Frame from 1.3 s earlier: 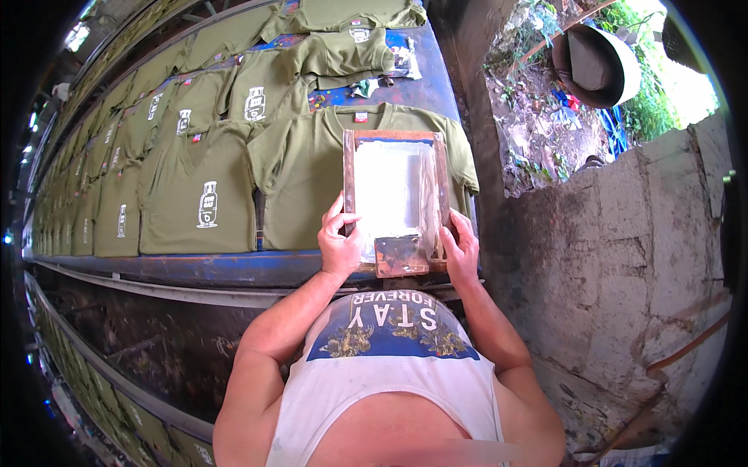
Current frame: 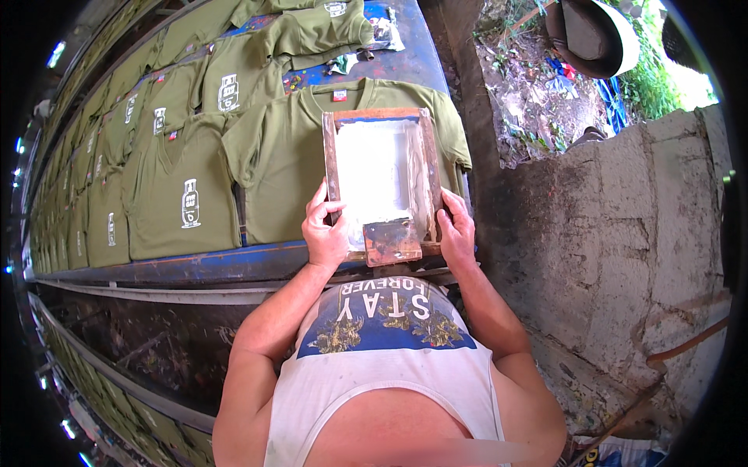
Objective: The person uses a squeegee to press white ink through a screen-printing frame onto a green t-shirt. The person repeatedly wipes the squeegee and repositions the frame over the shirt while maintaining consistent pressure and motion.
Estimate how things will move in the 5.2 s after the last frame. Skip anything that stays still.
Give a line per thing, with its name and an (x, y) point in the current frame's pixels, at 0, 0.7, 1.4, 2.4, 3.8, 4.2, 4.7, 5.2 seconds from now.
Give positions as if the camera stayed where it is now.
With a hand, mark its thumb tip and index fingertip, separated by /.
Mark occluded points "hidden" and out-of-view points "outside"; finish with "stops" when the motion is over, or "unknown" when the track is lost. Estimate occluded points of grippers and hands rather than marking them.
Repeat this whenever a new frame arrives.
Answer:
small wooden squeegee: (392, 242) (392, 242) (392, 242) (388, 221) (392, 166) (388, 163) (388, 232) (391, 219)
left hand: (349, 209)/(344, 208) (350, 209)/(344, 208) (346, 211)/(343, 208) (333, 177)/(346, 117) (332, 179)/(352, 123) (333, 178)/(351, 123) (333, 173)/(347, 123) (330, 179)/(349, 122)
right hand: (439, 212)/(440, 191) (439, 211)/(440, 191) (439, 212)/(440, 191) (408, 231)/(392, 217) (416, 169)/(394, 159) (405, 162)/(388, 156) (406, 240)/(389, 226) (409, 234)/(392, 215)

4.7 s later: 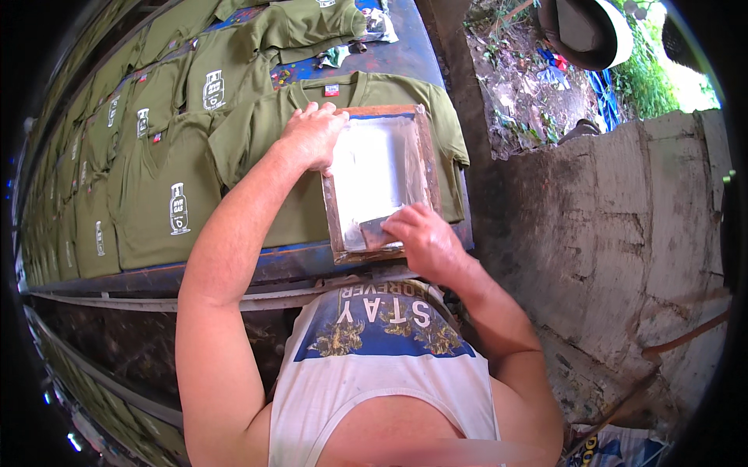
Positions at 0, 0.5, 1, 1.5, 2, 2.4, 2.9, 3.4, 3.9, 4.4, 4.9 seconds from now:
small wooden squeegee: (385, 231) (386, 217) (383, 171) (380, 156) (389, 217) (380, 150) (386, 202) (385, 219) (379, 127) (379, 187) (387, 241)
left hand: (326, 172)/(339, 119) (323, 178)/(341, 117) (325, 176)/(344, 120) (325, 177)/(343, 118) (325, 178)/(343, 118) (326, 179)/(343, 119) (326, 179)/(343, 118) (326, 178)/(343, 118) (325, 177)/(344, 118) (328, 174)/(320, 133) (335, 202)/(330, 177)
right hand: (404, 240)/(386, 226) (407, 234)/(389, 215) (407, 177)/(385, 167) (401, 159)/(381, 152) (415, 212)/(395, 206) (397, 149)/(380, 145) (410, 195)/(394, 191) (406, 225)/(388, 217) (402, 130)/(384, 123) (401, 188)/(384, 183) (403, 264)/(391, 245)

